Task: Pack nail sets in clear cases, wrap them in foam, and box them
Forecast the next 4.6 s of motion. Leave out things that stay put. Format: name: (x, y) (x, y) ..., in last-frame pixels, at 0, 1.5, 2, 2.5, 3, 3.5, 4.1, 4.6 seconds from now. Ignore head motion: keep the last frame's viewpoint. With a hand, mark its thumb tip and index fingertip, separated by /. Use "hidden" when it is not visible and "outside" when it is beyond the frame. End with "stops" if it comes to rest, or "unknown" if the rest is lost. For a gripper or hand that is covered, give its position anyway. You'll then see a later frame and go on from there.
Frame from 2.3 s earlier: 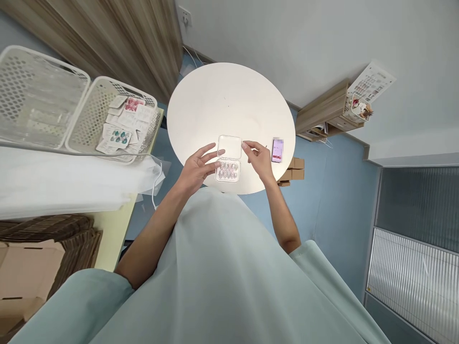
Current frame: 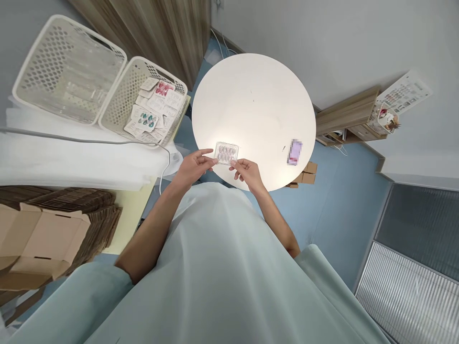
clear plastic nail case: (227, 153) (215, 154) hidden hidden hidden (213, 154) stops
white foam wrapping sheet: hidden hidden hidden (66, 152) (57, 150) (36, 150) outside (151, 129)
left hand: (221, 160)/(215, 152) (207, 162)/(207, 157) (153, 167)/(151, 159) (124, 177)/(115, 167) (113, 173)/(108, 165) (97, 152)/(106, 155) (51, 157)/(63, 158) (175, 143)/(177, 138)
right hand: (230, 160)/(232, 167) (219, 163)/(220, 163) (175, 159)/(180, 157) (127, 159)/(124, 151) (123, 155)/(127, 158) (121, 160)/(126, 163) (86, 167)/(94, 170) (175, 142)/(180, 145)

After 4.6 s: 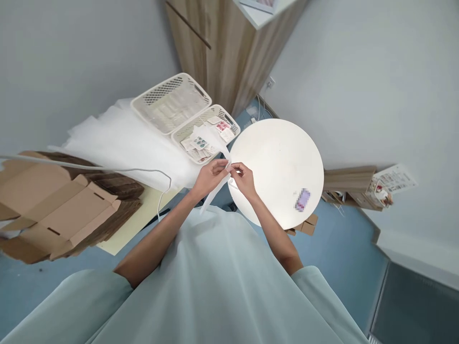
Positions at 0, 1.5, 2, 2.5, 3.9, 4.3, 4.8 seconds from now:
white foam wrapping sheet: (219, 153) (267, 181) (277, 171) (279, 180) (269, 181) stops
left hand: (232, 167)/(229, 163) (257, 180)/(254, 180) (268, 191)/(268, 189) (266, 184)/(259, 188) (256, 206)/(258, 183) (256, 206)/(258, 184) (254, 204)/(256, 188)
right hand: (229, 166)/(229, 169) (276, 189)/(275, 189) unknown

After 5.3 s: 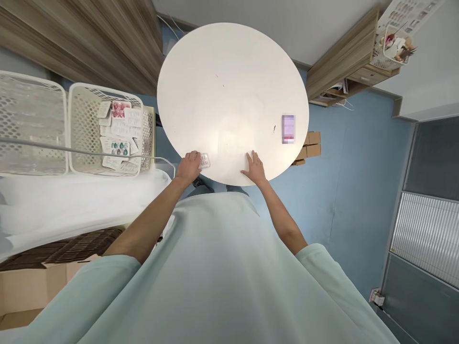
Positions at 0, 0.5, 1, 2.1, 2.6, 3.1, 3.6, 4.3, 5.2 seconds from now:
clear plastic nail case: (203, 161) (228, 163) (229, 165) hidden hidden hidden hidden hidden hidden
white foam wrapping sheet: (231, 139) (231, 139) (238, 139) (228, 138) (226, 138) (224, 139) (227, 147) (226, 147) (223, 142)
left hand: (203, 169)/(201, 153) (223, 170)/(228, 157) (223, 172)/(229, 159) (218, 166)/(219, 167) (219, 167)/(219, 167) (219, 168)/(218, 160) (231, 183)/(232, 165) (228, 174)/(230, 163) (218, 161)/(212, 151)
right hand: (241, 170)/(247, 153) (250, 174)/(256, 172) (251, 175)/(252, 172) (222, 173)/(222, 173) (233, 167)/(235, 167) (231, 166)/(233, 167) (231, 166)/(233, 169) (238, 171)/(231, 164) (232, 153)/(233, 152)

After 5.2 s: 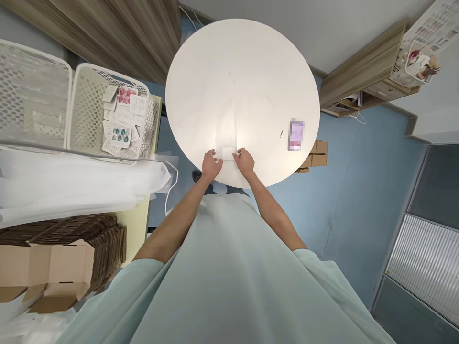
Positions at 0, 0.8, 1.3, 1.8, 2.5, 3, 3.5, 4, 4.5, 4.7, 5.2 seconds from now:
white foam wrapping sheet: (227, 141) (228, 154) (228, 153) (227, 150) (227, 157) (228, 157) (227, 152) (221, 153) (202, 149) (206, 148) (219, 150)
left hand: (220, 160)/(215, 149) (223, 181)/(227, 163) (225, 166)/(222, 163) (220, 160)/(216, 155) (225, 177)/(228, 161) (225, 168)/(225, 163) (222, 155)/(219, 155) (217, 162)/(214, 157) (193, 157)/(191, 151) (200, 156)/(198, 148) (224, 159)/(219, 150)
right hand: (235, 154)/(236, 153) (230, 176)/(228, 165) (232, 166)/(233, 163) (235, 159)/(238, 157) (232, 174)/(229, 164) (232, 168)/(233, 163) (233, 155)/(236, 144) (228, 162)/(228, 154) (204, 163)/(207, 155) (208, 162)/(209, 157) (229, 159)/(224, 152)

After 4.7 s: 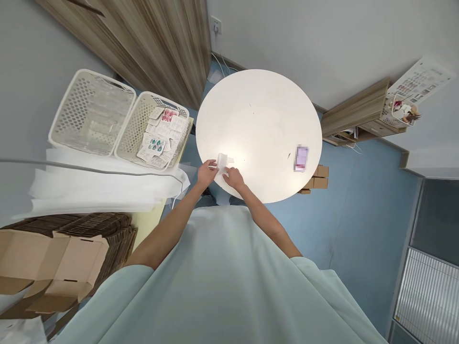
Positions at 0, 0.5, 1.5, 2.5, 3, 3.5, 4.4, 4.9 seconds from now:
white foam wrapping sheet: (223, 162) (234, 165) (219, 165) stops
brown cardboard mailer box: (57, 265) (57, 265) (57, 265) (57, 265) (79, 272) (77, 270) outside outside
left hand: (218, 168)/(217, 161) (237, 173)/(234, 164) (220, 174)/(219, 162) (163, 214)/(158, 204) (113, 251)/(108, 243) (101, 252)/(115, 241) (49, 288)/(52, 266) (87, 257)/(98, 236)
right hand: (223, 174)/(224, 170) (242, 173)/(238, 167) (230, 173)/(225, 168) (190, 211)/(194, 209) (112, 262)/(123, 254) (105, 260)/(106, 259) (118, 250)/(120, 246) (62, 254)/(89, 217)

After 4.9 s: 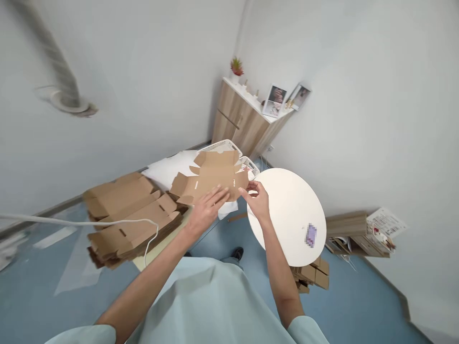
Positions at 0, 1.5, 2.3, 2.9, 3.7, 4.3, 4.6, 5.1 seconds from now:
brown cardboard mailer box: (214, 178) (282, 219) stops
left hand: (215, 203)/(231, 194) (262, 231)/(268, 225) (264, 227)/(268, 216) (265, 226)/(268, 220) (261, 219)/(257, 218) (273, 227)/(268, 225) (268, 224)/(265, 222) (268, 224)/(265, 223)
right hand: (242, 187)/(247, 183) (293, 226)/(295, 222) (275, 243)/(286, 223) (273, 245)/(285, 224) (278, 237)/(283, 224) stops

